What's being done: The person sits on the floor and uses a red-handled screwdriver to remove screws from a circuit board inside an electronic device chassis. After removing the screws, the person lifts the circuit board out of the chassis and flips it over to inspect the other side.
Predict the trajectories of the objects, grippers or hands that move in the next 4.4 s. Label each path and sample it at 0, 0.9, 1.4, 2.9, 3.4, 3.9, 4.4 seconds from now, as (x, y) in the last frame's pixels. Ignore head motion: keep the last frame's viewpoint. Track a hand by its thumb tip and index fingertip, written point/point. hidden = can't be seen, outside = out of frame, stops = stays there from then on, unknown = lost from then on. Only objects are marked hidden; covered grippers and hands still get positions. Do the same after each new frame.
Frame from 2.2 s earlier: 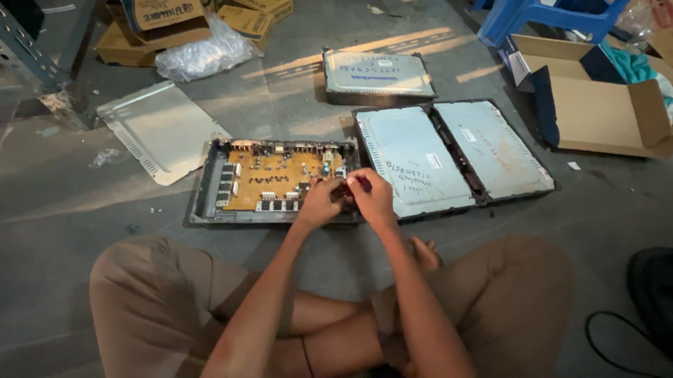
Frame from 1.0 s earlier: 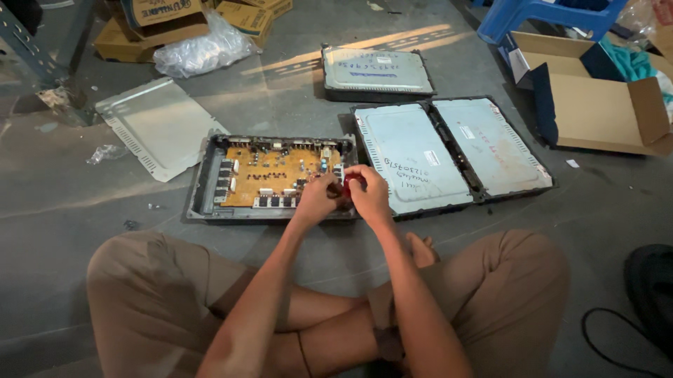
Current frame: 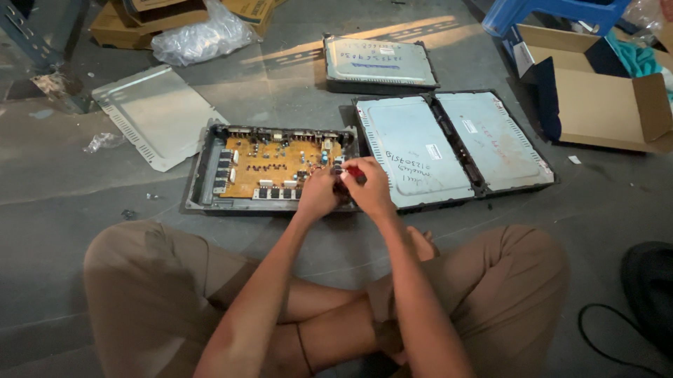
red-handled screwdriver: (352, 173) (350, 175) (351, 178) (349, 175) (366, 171) (370, 168) (379, 171)
left hand: (343, 194)/(338, 183) (341, 192)/(336, 184) (343, 194)/(337, 187) (344, 195)/(337, 188) (340, 190)/(337, 188) (327, 175)/(323, 175) (184, 158)/(188, 154)
right hand: (347, 176)/(347, 166) (344, 177)/(344, 165) (345, 178)/(345, 168) (345, 176)/(345, 163) (371, 162)/(374, 153) (371, 158)/(375, 159) (370, 159)/(374, 162)

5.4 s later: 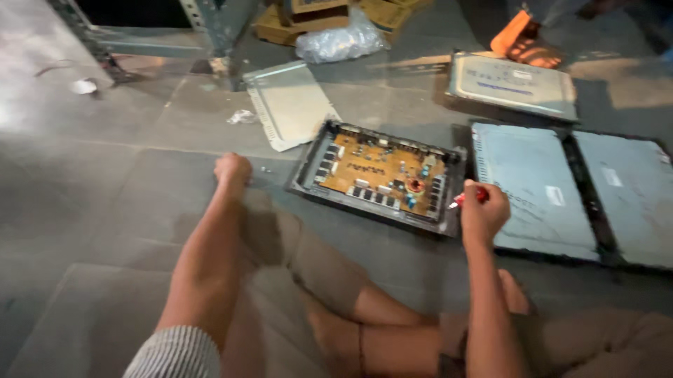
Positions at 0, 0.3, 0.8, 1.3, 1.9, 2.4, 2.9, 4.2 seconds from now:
red-handled screwdriver: (472, 196) (478, 195) (473, 178) (461, 166) (462, 163) (459, 160) stops
left hand: (245, 173)/(237, 165) (240, 171)/(234, 163) (248, 156)/(235, 149) (403, 185)/(397, 166) (402, 197)/(393, 178) stops
right hand: (469, 183)/(474, 189) (478, 184)/(492, 187) (475, 172)/(481, 173) (457, 163)/(469, 157) (458, 161)/(468, 156) (457, 162)/(462, 147) (451, 156)/(456, 149) (460, 158)/(459, 144)

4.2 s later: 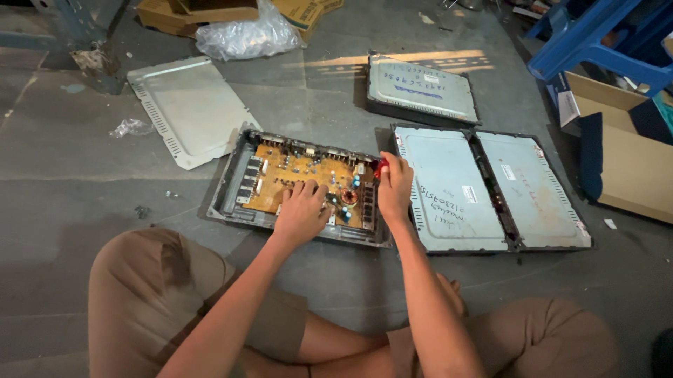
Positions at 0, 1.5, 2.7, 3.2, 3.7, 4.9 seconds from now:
right hand: (384, 167)/(382, 154) (384, 167)/(386, 160) (382, 168)/(381, 157) (387, 170)/(383, 158) (372, 172)/(375, 159) (370, 173)/(373, 160)

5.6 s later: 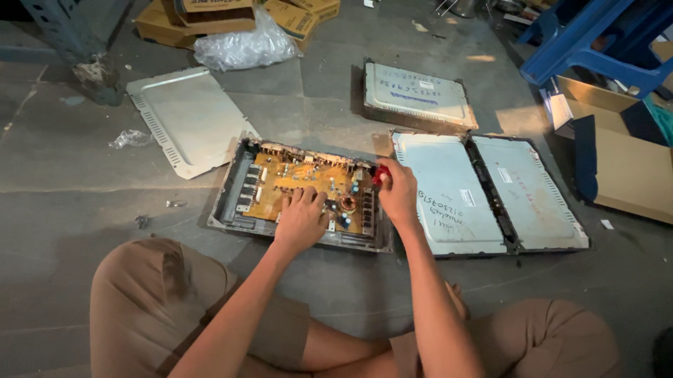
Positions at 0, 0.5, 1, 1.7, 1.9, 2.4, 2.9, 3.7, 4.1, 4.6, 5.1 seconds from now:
red-handled screwdriver: (381, 174) (378, 172) (384, 171) (382, 173) (383, 172) (383, 178) (381, 175) (382, 173) (403, 169) hidden hidden
right hand: (381, 172)/(379, 160) (381, 173)/(379, 156) (381, 176)/(386, 158) (386, 173)/(384, 157) (380, 173)/(381, 162) (384, 174)/(390, 167) (383, 171)/(384, 165) (385, 180)/(383, 162) (400, 172)/(409, 156) (383, 183)/(385, 180) (373, 186)/(378, 182)

